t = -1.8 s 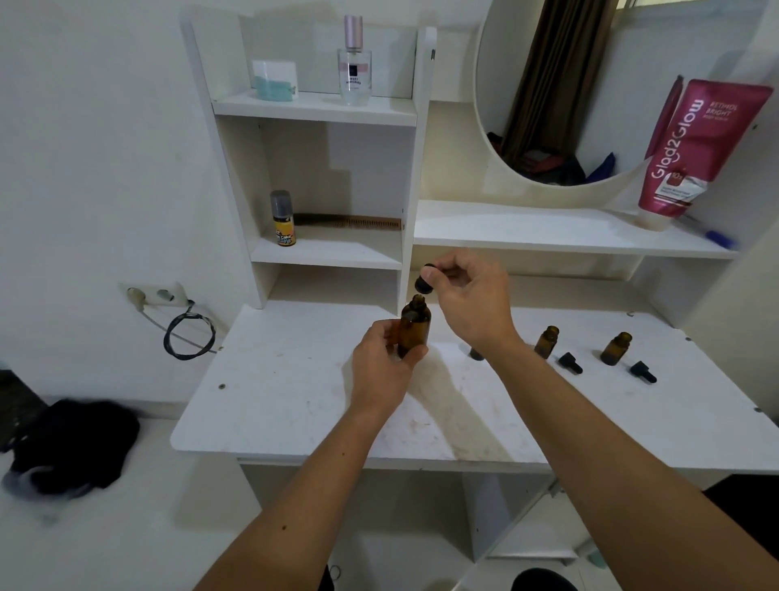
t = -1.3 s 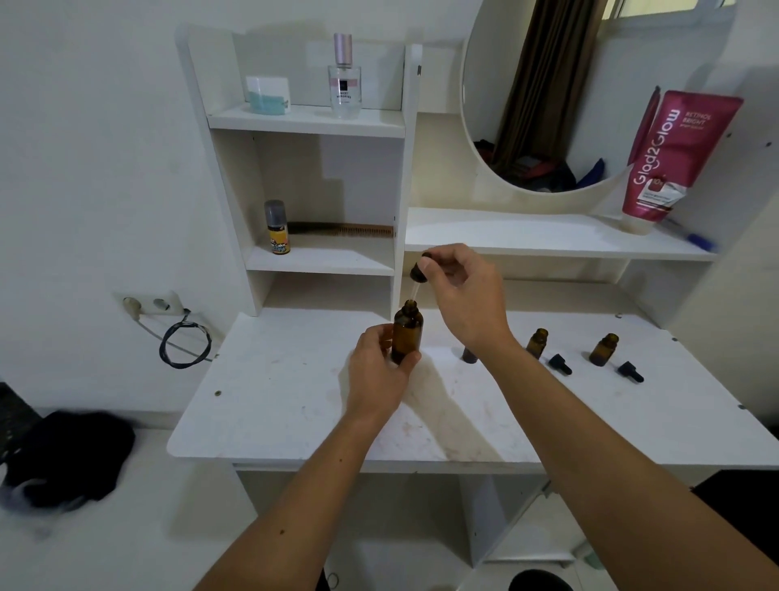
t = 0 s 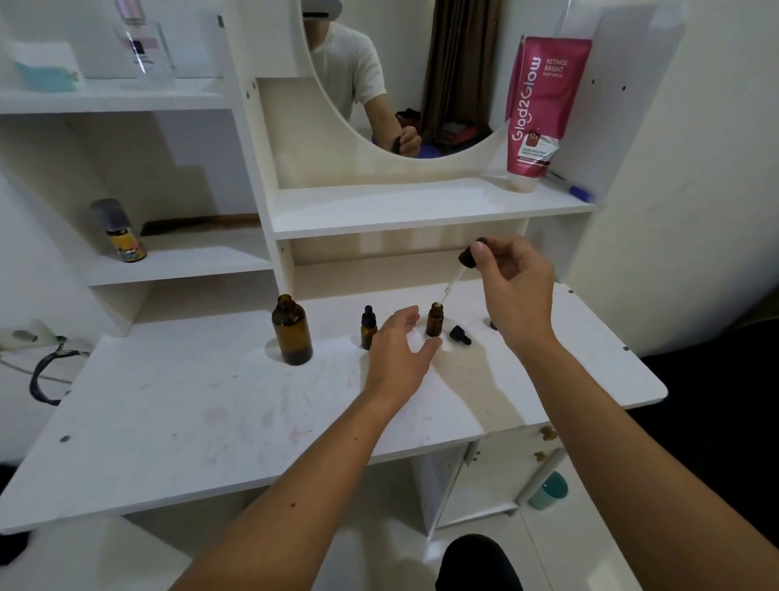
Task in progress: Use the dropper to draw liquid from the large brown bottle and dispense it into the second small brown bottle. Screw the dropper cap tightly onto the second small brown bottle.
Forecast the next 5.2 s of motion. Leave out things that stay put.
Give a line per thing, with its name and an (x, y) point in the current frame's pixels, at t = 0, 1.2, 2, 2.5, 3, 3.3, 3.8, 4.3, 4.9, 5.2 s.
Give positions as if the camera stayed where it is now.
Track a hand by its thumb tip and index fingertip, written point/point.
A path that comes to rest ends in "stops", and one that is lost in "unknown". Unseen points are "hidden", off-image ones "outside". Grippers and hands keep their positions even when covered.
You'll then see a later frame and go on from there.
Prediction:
large glass dropper with black cap: (467, 258) (442, 285) (410, 245) (294, 242) (295, 240) (287, 255) (285, 294) stops
left hand: (438, 337)/(414, 306) (436, 324)/(429, 311) (382, 365)/(369, 344) (299, 354)/(266, 334) (303, 344)/(278, 325) (303, 344)/(277, 326) (302, 345)/(276, 325) (336, 360)/(305, 340) (427, 352)/(413, 326) (437, 343)/(419, 312)
right hand: (481, 248)/(479, 246) (444, 274)/(443, 275) (414, 231)/(416, 224) (295, 228)/(295, 220) (294, 228)/(295, 220) (286, 245)/(287, 236) (287, 278)/(293, 262) (377, 306)/(385, 288) (456, 344)/(467, 326) (470, 335)/(472, 334)

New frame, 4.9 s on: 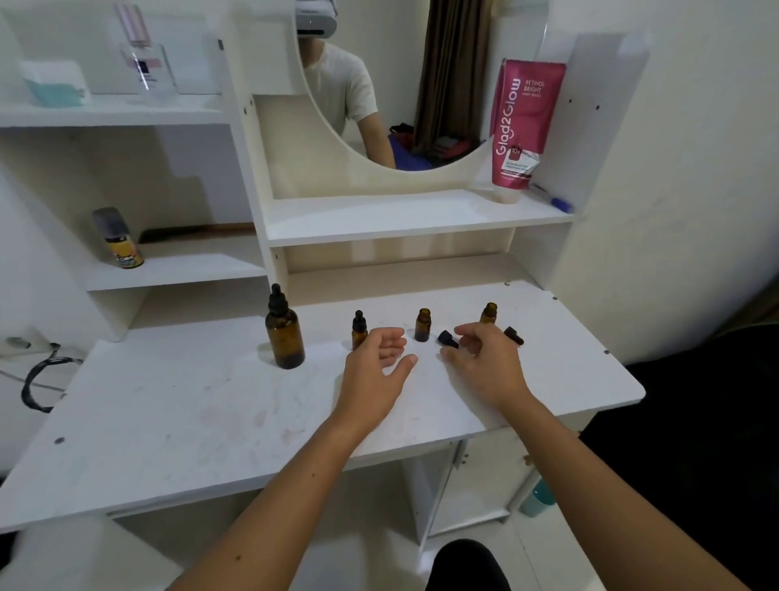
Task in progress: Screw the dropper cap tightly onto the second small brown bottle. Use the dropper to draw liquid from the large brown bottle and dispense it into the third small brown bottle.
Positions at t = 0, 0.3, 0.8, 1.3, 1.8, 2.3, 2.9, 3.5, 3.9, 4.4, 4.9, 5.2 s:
small black dropper cap: (448, 339) (452, 333) (452, 295) (431, 302) (426, 307) stops
left hand: (415, 355)/(402, 330) (425, 346)/(408, 317) (429, 330)/(418, 315) (426, 327)/(421, 317) (424, 331)/(421, 318) (425, 330)/(421, 318) (422, 330)/(420, 317) (424, 329)/(419, 318) (425, 330)/(421, 317) (416, 358)/(401, 331) (289, 359)/(262, 347) (299, 345)/(271, 321)
right hand: (444, 347)/(455, 330) (457, 339)/(459, 338) (465, 298)/(460, 286) (441, 302)/(431, 290) (421, 309)/(426, 298) (433, 314)/(429, 304) (428, 314)/(425, 303) (430, 314)/(421, 303) (421, 314)/(427, 306) (423, 296)/(431, 279) (282, 297)/(288, 277) (279, 297)/(278, 288)

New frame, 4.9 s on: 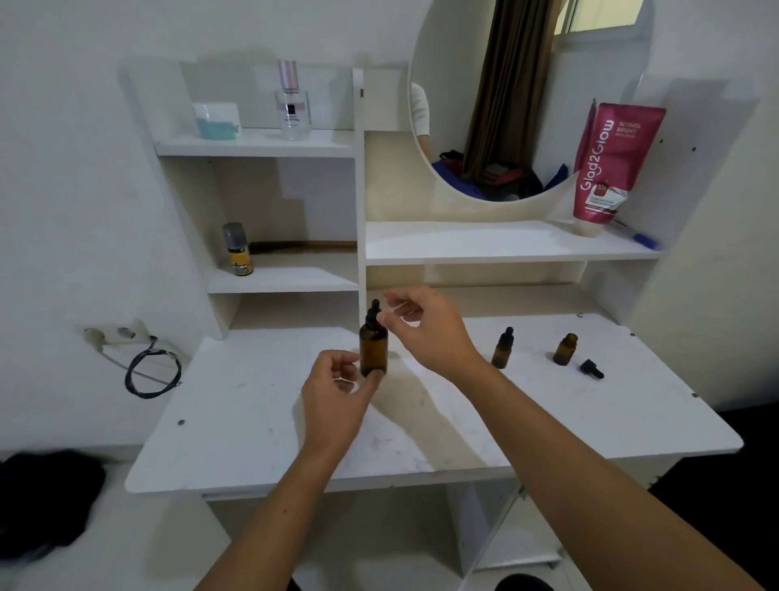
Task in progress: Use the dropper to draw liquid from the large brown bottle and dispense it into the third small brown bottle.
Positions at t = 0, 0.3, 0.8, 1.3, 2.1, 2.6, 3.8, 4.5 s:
large glass dropper with black cap: (374, 314) (373, 316) (375, 314) (402, 258) (620, 299) (615, 298) (599, 305) (578, 319)
left hand: (379, 370)/(356, 357) (386, 358)/(360, 334) (385, 360)/(363, 339) (387, 360)/(355, 335) (571, 392)/(543, 361) (576, 357)/(555, 334) (574, 352)/(559, 339) (573, 353)/(561, 343)
right hand: (382, 312)/(386, 294) (377, 312)/(374, 304) (379, 307)/(378, 305) (415, 252)/(410, 243) (637, 293)/(632, 285) (630, 294)/(625, 288) (613, 301)/(611, 294) (587, 311)/(586, 311)

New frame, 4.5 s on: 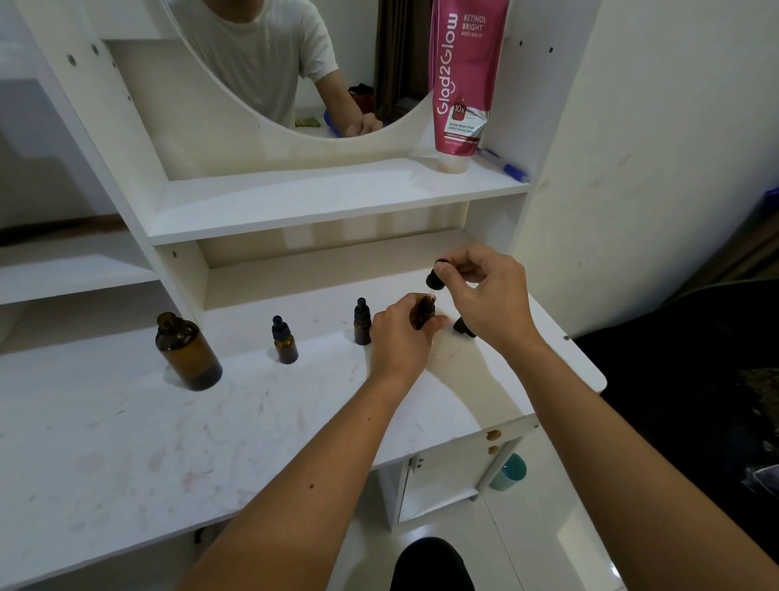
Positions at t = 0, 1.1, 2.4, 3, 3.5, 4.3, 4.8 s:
large glass dropper with black cap: (436, 278) (304, 247) (151, 310) (149, 244) (307, 263) (464, 253) (445, 262)
left hand: (443, 313)/(432, 303) (304, 400)/(294, 366) (195, 375)/(175, 347) (199, 373)/(171, 348) (276, 392)/(248, 374) (437, 327)/(410, 294) (430, 318)/(423, 301)
right hand: (444, 268)/(442, 268) (317, 231)/(316, 219) (156, 292)/(149, 292) (158, 228)/(161, 217) (323, 251)/(325, 237) (479, 246)/(477, 239) (456, 252)/(456, 250)

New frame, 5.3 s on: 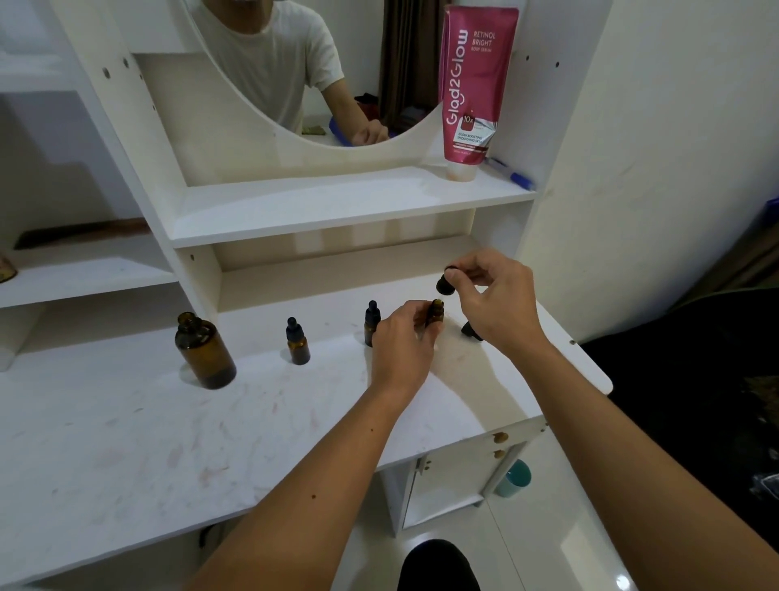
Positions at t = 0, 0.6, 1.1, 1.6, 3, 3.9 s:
large glass dropper with black cap: (446, 284) (452, 254) (376, 245) (177, 247) (175, 305) (186, 245)
left hand: (436, 318)/(434, 306) (441, 337)/(419, 305) (363, 379)/(349, 347) (193, 380)/(162, 365) (210, 371)/(187, 344) (222, 379)/(187, 369)
right hand: (455, 275)/(451, 277) (462, 246)/(459, 236) (388, 235)/(389, 220) (190, 234)/(189, 220) (177, 287)/(179, 286) (198, 233)/(199, 219)

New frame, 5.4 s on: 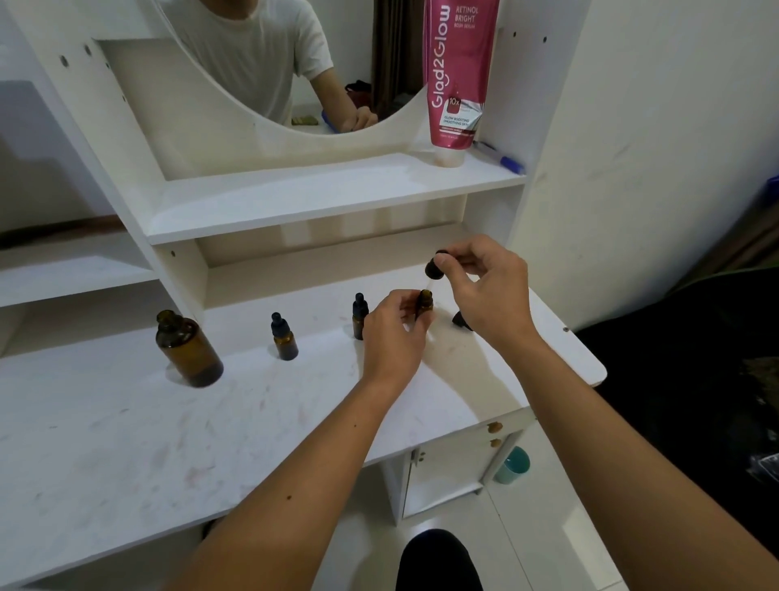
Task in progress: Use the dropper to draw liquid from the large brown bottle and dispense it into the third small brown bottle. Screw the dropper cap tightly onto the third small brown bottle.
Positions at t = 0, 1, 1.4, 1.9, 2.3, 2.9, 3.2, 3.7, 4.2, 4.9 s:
large glass dropper with black cap: (435, 268) (434, 260) (418, 251) (237, 263) (155, 249) (151, 298) (162, 312) stops
small black dropper cap: (460, 320) (460, 320) (460, 320) (460, 320) (460, 320) (460, 320) (460, 320) (460, 320) (466, 316) (474, 309)
left hand: (428, 312)/(421, 296) (429, 314)/(419, 294) (385, 355)/(369, 325) (227, 395)/(217, 369) (181, 376)/(145, 352) (198, 367)/(172, 339) (198, 367)/(171, 339) (220, 373)/(174, 359) (379, 361)/(361, 336) (431, 314)/(412, 287)
right hand: (444, 259)/(444, 259) (442, 252)/(440, 245) (427, 242)/(431, 230) (240, 251)/(245, 237) (156, 234)/(161, 221) (144, 289)/(143, 279) (161, 305)/(162, 289) (232, 301)/(235, 281) (432, 312)/(432, 297) (474, 313)/(476, 303)

